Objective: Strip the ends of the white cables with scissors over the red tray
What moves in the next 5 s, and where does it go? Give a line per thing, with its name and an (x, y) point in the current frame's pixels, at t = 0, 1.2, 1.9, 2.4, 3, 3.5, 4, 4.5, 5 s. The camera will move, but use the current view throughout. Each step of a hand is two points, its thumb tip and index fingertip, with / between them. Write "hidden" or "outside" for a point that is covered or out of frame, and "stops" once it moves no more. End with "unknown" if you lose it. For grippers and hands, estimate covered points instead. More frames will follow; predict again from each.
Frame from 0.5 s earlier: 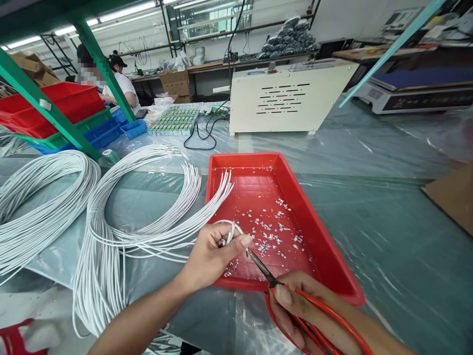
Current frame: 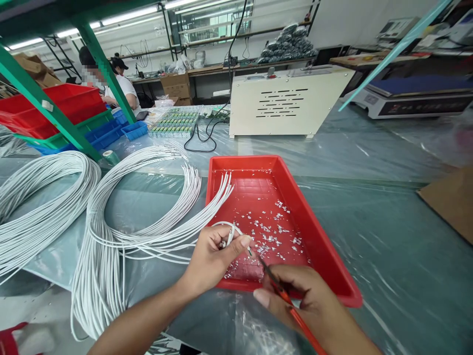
orange-handled scissors: hidden (276, 292) (288, 276) (283, 276) (275, 273) (288, 264) (296, 277) (310, 264) (304, 266)
small bunch of white cables: (226, 229) (235, 238) (232, 227) (234, 229) (236, 231) (234, 232) (235, 242) (241, 254) (243, 252)
left hand: (255, 240)/(255, 255) (258, 246)/(259, 264) (250, 235)/(263, 247) (254, 239)/(263, 254) (259, 240)/(268, 252) (254, 238)/(268, 249) (257, 245)/(255, 270) (266, 258)/(270, 258) (267, 254)/(271, 255)

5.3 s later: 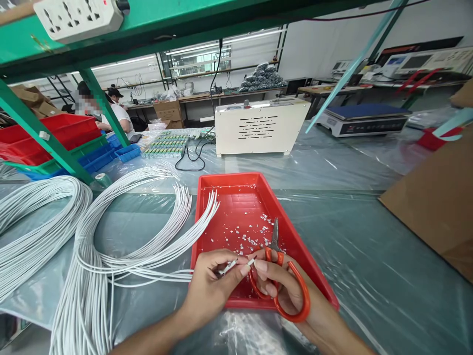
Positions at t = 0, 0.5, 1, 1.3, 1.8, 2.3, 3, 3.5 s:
orange-handled scissors: (279, 274) (278, 274) (278, 273) (283, 270) (276, 271) (292, 263) (266, 344) (246, 333)
small bunch of white cables: (228, 266) (228, 267) (229, 268) (229, 268) (231, 269) (183, 310) (200, 300) (196, 296)
left hand: (251, 267)/(253, 268) (251, 267)/(253, 267) (251, 266)/(255, 269) (252, 268)/(258, 278) (255, 273)/(269, 274) outside (229, 300)/(245, 294) (229, 313)/(239, 296)
right hand: (255, 262)/(254, 266) (255, 262)/(253, 262) (256, 260)/(255, 266) (256, 262)/(257, 264) (254, 255)/(267, 279) (268, 249)/(272, 257) (260, 318)/(235, 311) (235, 322)/(219, 311)

